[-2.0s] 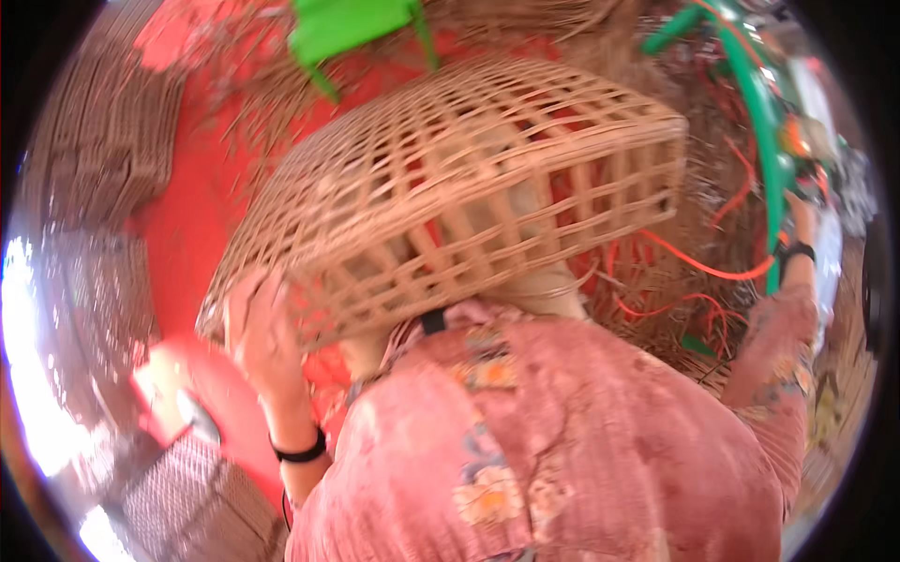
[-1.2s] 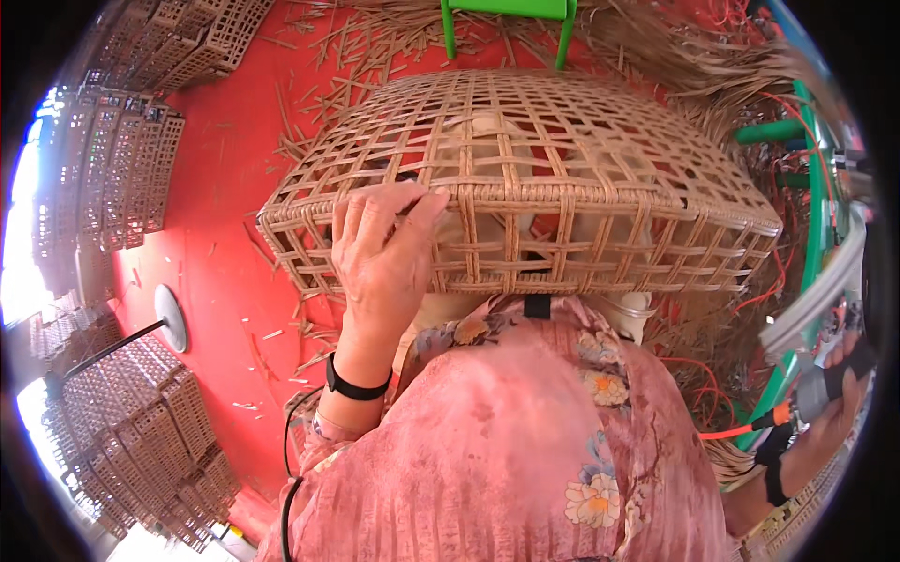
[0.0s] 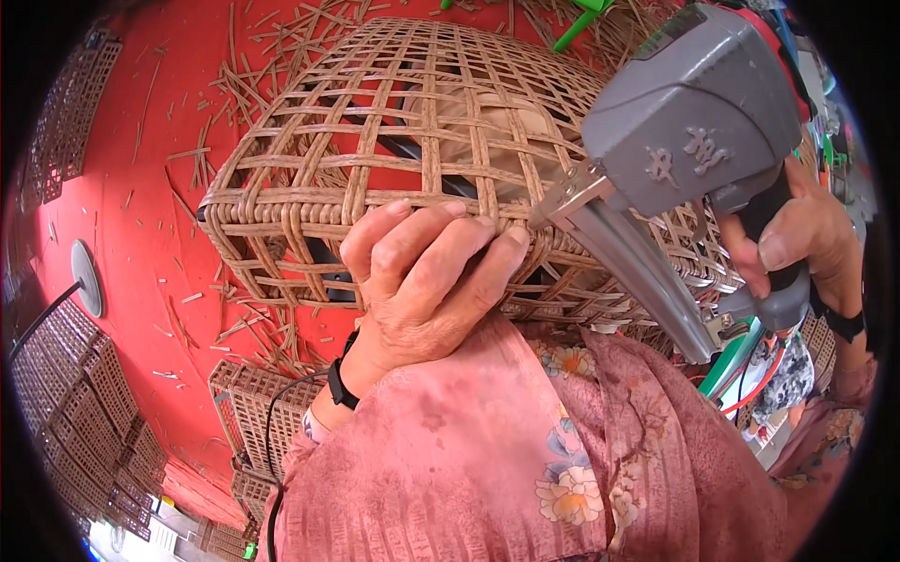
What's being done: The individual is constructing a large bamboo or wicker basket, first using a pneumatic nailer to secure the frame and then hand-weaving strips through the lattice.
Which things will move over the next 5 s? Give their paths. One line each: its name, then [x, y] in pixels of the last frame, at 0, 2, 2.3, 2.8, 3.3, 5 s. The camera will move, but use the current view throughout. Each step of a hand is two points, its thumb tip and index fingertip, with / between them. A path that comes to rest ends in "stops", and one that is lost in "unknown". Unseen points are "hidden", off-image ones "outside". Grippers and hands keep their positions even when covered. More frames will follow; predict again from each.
woven wicker basket frame: [436, 176] [480, 196] [582, 211] [649, 236] [647, 223] [619, 196]
gray pneumatic nailer: [696, 162] [751, 194] [796, 284] [774, 334] [776, 318] [768, 263]
left hand: [489, 257]/[520, 246] [472, 250]/[475, 247] [495, 242]/[501, 206] [667, 268]/[706, 221] [648, 262]/[679, 213] [637, 275]/[669, 255]
right hand: [766, 256]/[706, 189] [802, 293]/[770, 272] [781, 360]/[766, 289] [770, 366]/[766, 312] [770, 355]/[762, 300] [764, 345]/[763, 309]

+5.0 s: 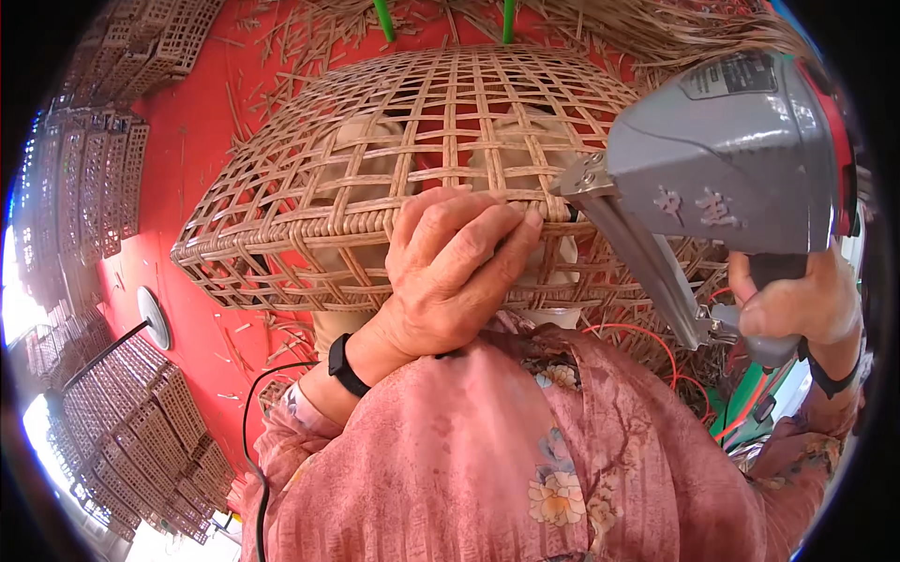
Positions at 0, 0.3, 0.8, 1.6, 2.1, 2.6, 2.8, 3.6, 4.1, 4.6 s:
woven wicker basket frame: [436, 176] [434, 176] [432, 180] [429, 178] [426, 181] [524, 205] [547, 198] [454, 187] [437, 94] outside
gray pneumatic nailer: [724, 190] [721, 181] [714, 179] [661, 129] [658, 132] [795, 336] [782, 370] [797, 330] [792, 340] [791, 359]
left hand: [511, 254]/[533, 220] [514, 255]/[534, 223] [518, 251]/[539, 217] [519, 250]/[536, 228] [526, 244]/[499, 227] [505, 230]/[515, 169] [490, 189]/[493, 134] [461, 297]/[438, 236] [385, 148]/[428, 60] outside
right hand: [738, 326]/[740, 267] [737, 320]/[744, 267] [739, 318]/[750, 270] [752, 231]/[678, 128] [746, 234]/[684, 126] [779, 389]/[776, 359] [776, 395]/[791, 353] [792, 314]/[796, 315] [812, 304]/[820, 308] [686, 87]/[693, 71]

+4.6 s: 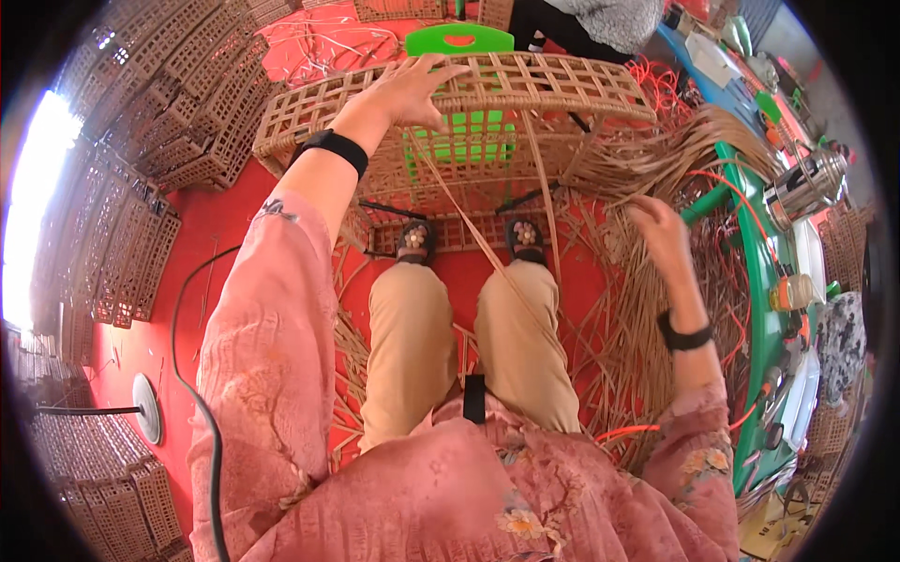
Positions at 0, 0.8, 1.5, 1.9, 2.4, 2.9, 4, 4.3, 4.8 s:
woven wicker basket frame: [457, 148] [444, 131] [441, 138] [444, 143] [449, 140] [448, 116] [442, 108] [436, 117] [438, 121]
long tan weaving strip: [544, 190] [544, 190] [544, 190] [608, 193] [566, 175] [528, 184] [477, 164] [482, 144] [501, 157]
long tan weaving strip: [478, 236] [478, 236] [468, 183] [535, 172] [501, 183] [462, 170] [412, 160] stops
left hand: [444, 127]/[467, 66] [455, 71]/[443, 59] [460, 67]/[446, 60] [468, 75]/[448, 58] [467, 78]/[445, 50] [460, 62]/[440, 39] [466, 51]/[467, 21] [463, 50]/[449, 36] [461, 51]/[441, 42]
right hand: [637, 212]/[640, 198] [530, 145]/[553, 144] [471, 185]/[460, 187] [628, 297]/[633, 304] [631, 268]/[632, 271] [577, 123]/[575, 122] [524, 135]/[526, 126] [533, 133]/[529, 124] [511, 172]/[512, 168]

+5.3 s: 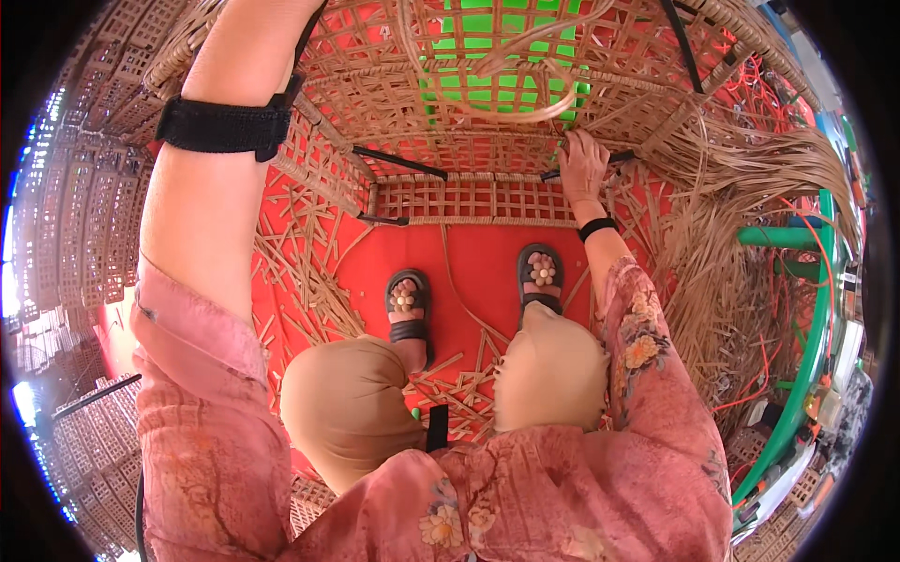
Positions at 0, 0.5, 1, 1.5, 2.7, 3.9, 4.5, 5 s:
woven wicker basket frame: [478, 81] [479, 80] [475, 79] [471, 77] [505, 95] [539, 77] [513, 75] [500, 83]
long tan weaving strip: [541, 63] [551, 66] [554, 68] [552, 73] [599, 290] [594, 195] [627, 286] [567, 236]
right hand: [565, 143]/[569, 134] [573, 144]/[569, 138] [556, 158]/[560, 145] [578, 155]/[570, 140] [569, 406]/[577, 400] [579, 242]/[579, 244] [596, 407]/[597, 408] [618, 378]/[626, 375]

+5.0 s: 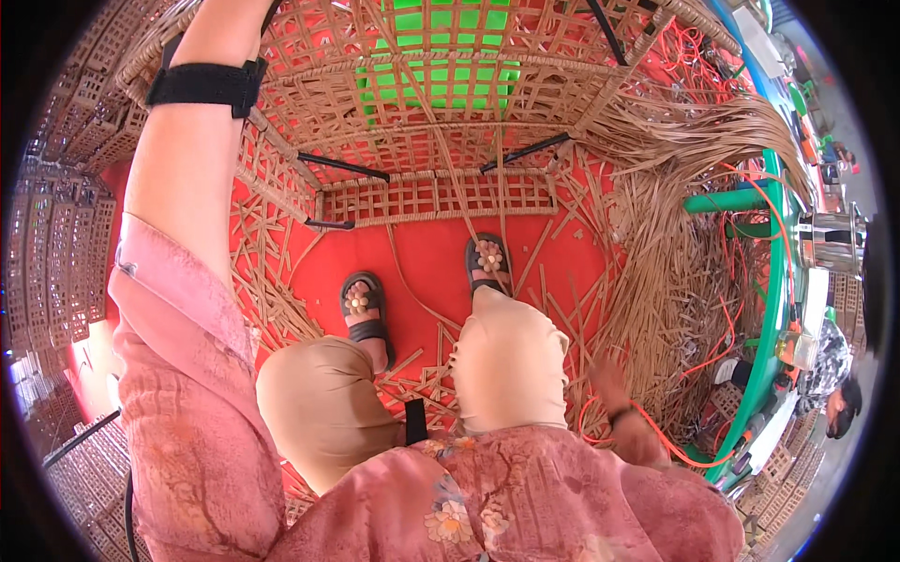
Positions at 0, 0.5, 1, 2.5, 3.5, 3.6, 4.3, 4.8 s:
woven wicker basket frame: [429, 77] [432, 60] [429, 65] [437, 48] [411, 79] [412, 79] [418, 86] [414, 69]
long tan weaving strip: [502, 211] [507, 146] [500, 146] [564, 63] [521, 152] [518, 155] [508, 183] [553, 146]
right hand: [581, 354]/[588, 351] [493, 167]/[490, 169] [489, 174]/[480, 178] [511, 23]/[511, 20] [482, 179]/[490, 183] [479, 183]/[484, 187] [459, 214]/[461, 221] [509, 191]/[508, 198]

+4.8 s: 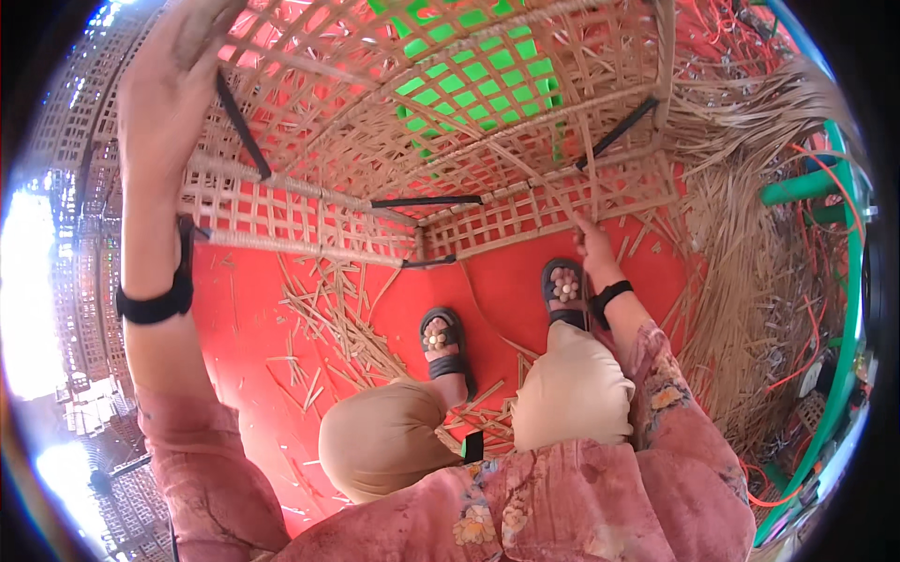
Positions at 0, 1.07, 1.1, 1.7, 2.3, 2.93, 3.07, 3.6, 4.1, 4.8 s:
woven wicker basket frame: [436, 112] [385, 228] [381, 233] [416, 270] stops
long tan weaving strip: [592, 183] hidden hidden [437, 520] outside outside [414, 532] outside outside outside
long tan weaving strip: [541, 180] hidden hidden [409, 474] outside [380, 553] [383, 527] outside outside [395, 531]
left hand: [212, 43]/[204, 6] [113, 259]/[95, 228] [134, 247]/[117, 215] [212, 256]/[202, 213] [270, 518]/[209, 485] outside [447, 549]/outside outside [432, 554]/[430, 553] [388, 481]/[372, 453]
right hand: [577, 212]/[578, 218] [316, 268]/[286, 253] [322, 283]/[295, 270] [483, 537]/[489, 537] outside outside outside outside unknown

